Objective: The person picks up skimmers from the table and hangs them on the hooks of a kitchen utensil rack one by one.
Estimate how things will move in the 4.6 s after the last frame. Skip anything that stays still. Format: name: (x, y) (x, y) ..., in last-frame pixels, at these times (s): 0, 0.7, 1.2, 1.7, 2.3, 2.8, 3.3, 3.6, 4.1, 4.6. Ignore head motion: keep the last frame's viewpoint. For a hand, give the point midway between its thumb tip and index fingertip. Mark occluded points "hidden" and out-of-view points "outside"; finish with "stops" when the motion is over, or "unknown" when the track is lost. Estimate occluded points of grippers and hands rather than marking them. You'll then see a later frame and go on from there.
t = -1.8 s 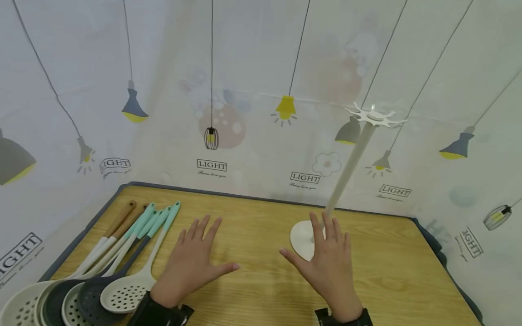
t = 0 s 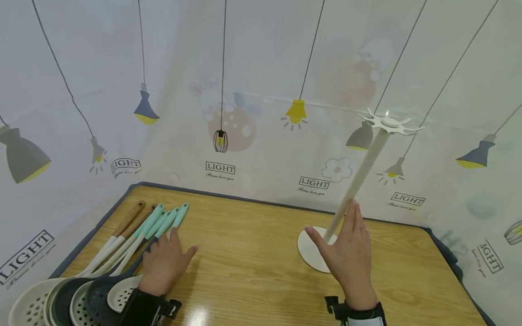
white skimmer with teal handle: (174, 227) (174, 233) (178, 239) (181, 239) (181, 240) (182, 243) stops
left hand: (190, 235) (187, 243) (184, 247) stops
right hand: (328, 212) (336, 203) (338, 192) (340, 190) (332, 191) (331, 193) (333, 198) (333, 198) (327, 199) (323, 202)

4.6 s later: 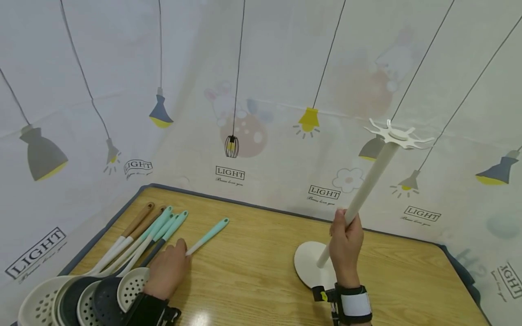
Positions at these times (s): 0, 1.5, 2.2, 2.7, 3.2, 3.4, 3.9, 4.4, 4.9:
white utensil rack with hooks: (360, 197) (338, 210) (328, 221) (325, 228) (322, 234) (322, 235) (328, 237) stops
right hand: (334, 211) (311, 227) (302, 239) (300, 247) (295, 252) (295, 252) (299, 255) stops

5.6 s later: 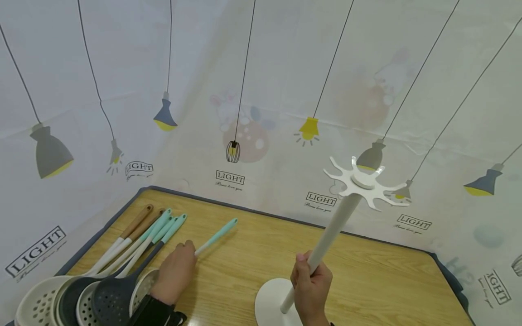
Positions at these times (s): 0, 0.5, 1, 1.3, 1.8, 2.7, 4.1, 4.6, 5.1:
white skimmer with teal handle: (200, 251) (202, 247) (206, 242) (209, 238) (214, 236) (227, 233) (230, 231) (235, 231) (245, 225)
left hand: (198, 253) (203, 249) (208, 247) (211, 245) (218, 242) (235, 232) (237, 232) (239, 231) (250, 225)

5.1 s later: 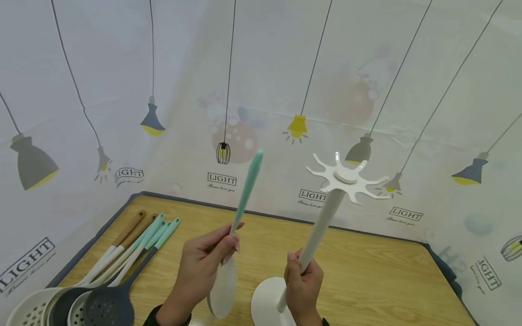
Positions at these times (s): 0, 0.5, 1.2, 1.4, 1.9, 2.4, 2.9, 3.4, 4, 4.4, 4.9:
white skimmer with teal handle: (235, 226) (252, 215) (269, 215) (271, 215) (275, 218) (276, 218) (278, 220) (279, 224) (284, 227) (289, 227) (290, 227)
left hand: (240, 225) (254, 215) (271, 216) (273, 215) (276, 219) (277, 220) (280, 222) (281, 225) (286, 230) (290, 232) (290, 230)

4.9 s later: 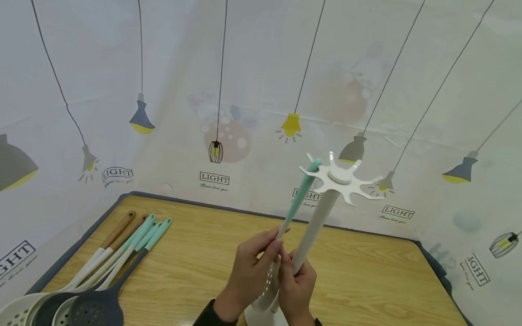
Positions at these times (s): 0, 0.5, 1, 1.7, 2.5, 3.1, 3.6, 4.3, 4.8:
left hand: (284, 231) (282, 234) (281, 235) (266, 233) (251, 235) (241, 236) (226, 235) (201, 236) (181, 239)

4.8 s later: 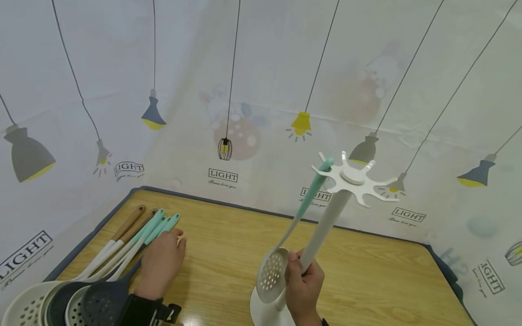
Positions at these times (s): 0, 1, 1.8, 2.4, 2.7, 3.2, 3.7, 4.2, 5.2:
dark gray skimmer with teal handle: (162, 232) (162, 235) (158, 239) (155, 242) (157, 245) (161, 248) (162, 247) (163, 241) (180, 239)
left hand: (189, 234) (172, 237) (169, 245) (166, 246) (164, 247) (167, 248) (172, 247) (172, 242) (191, 236)

